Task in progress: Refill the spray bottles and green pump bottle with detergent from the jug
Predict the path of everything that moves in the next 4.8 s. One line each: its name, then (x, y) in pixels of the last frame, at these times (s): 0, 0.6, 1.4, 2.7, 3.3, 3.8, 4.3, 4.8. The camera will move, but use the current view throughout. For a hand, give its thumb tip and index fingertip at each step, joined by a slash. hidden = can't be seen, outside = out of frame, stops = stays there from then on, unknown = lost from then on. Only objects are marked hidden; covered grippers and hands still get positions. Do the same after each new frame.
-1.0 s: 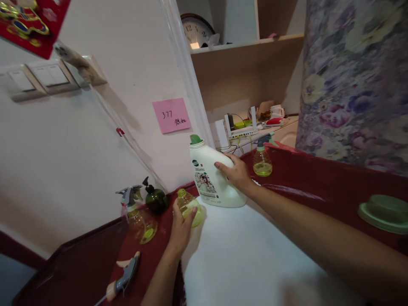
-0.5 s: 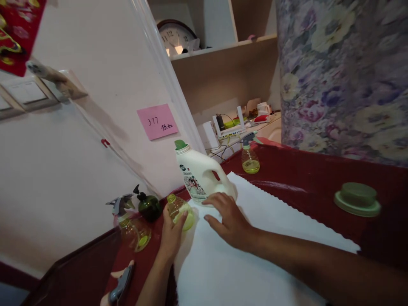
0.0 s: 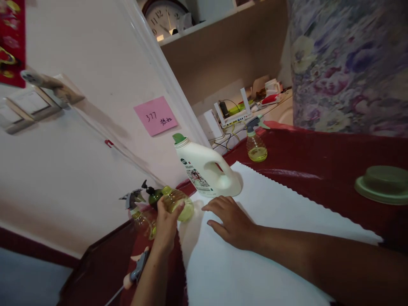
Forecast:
yellow translucent spray bottle: (178, 205) (206, 218) (208, 224) (207, 223) (205, 222) (206, 222) (208, 222) (209, 226)
gray spray head with peach trigger: (138, 266) (138, 266) (138, 266) (77, 178) (137, 175) (182, 195) stops
left hand: (183, 199)/(171, 193) (214, 230)/(206, 204) (155, 235)/(157, 226) (88, 193)/(103, 181) (147, 181)/(149, 177) (190, 203)/(188, 196) (195, 203)/(192, 193) (195, 202)/(193, 192)
right hand: (211, 222)/(202, 212) (206, 244)/(200, 203) (209, 241)/(202, 206) (208, 243)/(201, 206) (208, 243)/(200, 206) (208, 242)/(200, 206) (207, 242)/(200, 205) (205, 204)/(198, 180)

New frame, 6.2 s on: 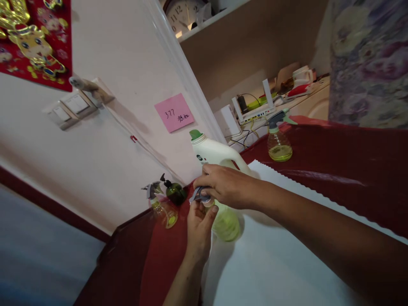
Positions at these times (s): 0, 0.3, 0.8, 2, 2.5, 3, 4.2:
gray spray head with peach trigger: (201, 196) (200, 196) (200, 197) (200, 196) (200, 196) (200, 196) (208, 188)
left hand: (216, 203)/(209, 197) (212, 200)/(204, 193) (203, 202)/(209, 199) (204, 202)/(208, 199) (202, 199)/(208, 197) (206, 201)/(207, 198) (185, 198)/(195, 199)
right hand: (202, 193)/(198, 194) (202, 194)/(200, 196) (203, 194)/(199, 195) (202, 194)/(200, 195) (202, 193)/(200, 193) (203, 193)/(201, 193) (223, 247)/(211, 206)

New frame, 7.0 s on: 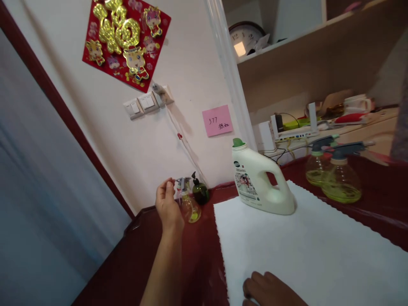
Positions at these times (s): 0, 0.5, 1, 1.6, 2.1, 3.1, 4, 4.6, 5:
yellow translucent spray bottle: (190, 208) (191, 207) (193, 205) (249, 239) (243, 254) (245, 251) (250, 240) (232, 207) (239, 212)
gray spray head with white trigger: (184, 184) (185, 183) (186, 181) (234, 190) (211, 190) (195, 218) (198, 227) stops

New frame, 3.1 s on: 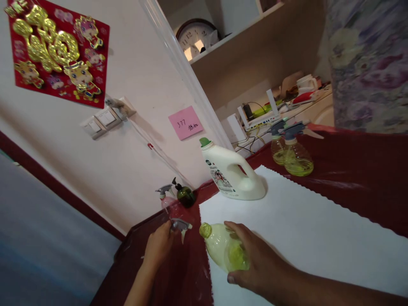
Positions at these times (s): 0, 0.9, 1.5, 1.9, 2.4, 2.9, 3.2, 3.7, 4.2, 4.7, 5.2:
white detergent jug: (231, 173) (231, 173) (231, 173) (231, 173) (229, 175) (229, 180) (244, 186) (261, 198) (258, 185) (256, 181) (253, 178)
yellow translucent spray bottle: (225, 247) (229, 235) (211, 207) (221, 209) (217, 207) stops
gray spray head with white trigger: (180, 226) (186, 235) stops
left hand: (174, 229)/(175, 230) (202, 233)/(202, 210) (215, 206)/(205, 195) (219, 212)/(208, 199) stops
right hand: (233, 280)/(225, 223) (233, 261)/(231, 214) (238, 218)/(240, 194) (242, 192)/(245, 174) (233, 169)/(239, 168) (224, 168)/(236, 168) (226, 172)/(237, 163) (241, 188)/(237, 172) (239, 187)/(232, 172) (236, 185)/(228, 170) (234, 184)/(225, 169)

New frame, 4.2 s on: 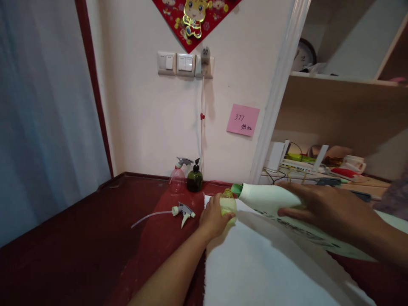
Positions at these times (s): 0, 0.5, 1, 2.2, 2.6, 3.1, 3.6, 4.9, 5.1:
white detergent jug: (309, 217) (311, 212) (311, 208) (312, 198) stops

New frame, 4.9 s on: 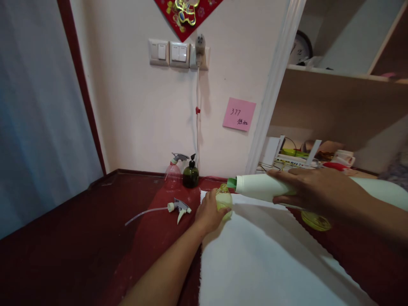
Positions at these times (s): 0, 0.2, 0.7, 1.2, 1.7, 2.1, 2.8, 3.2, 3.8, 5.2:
white detergent jug: (308, 190) (308, 190) (309, 191) (309, 190) (310, 190) (310, 190) (309, 191) (307, 199) (286, 194) (278, 193)
left hand: (226, 208)/(218, 190) (227, 208)/(218, 191) (226, 208)/(218, 191) (226, 208)/(218, 190) (227, 209)/(218, 190) (227, 208)/(218, 190) (226, 208)/(218, 191) (226, 208)/(218, 190) (224, 204)/(216, 187) (234, 200)/(220, 187)

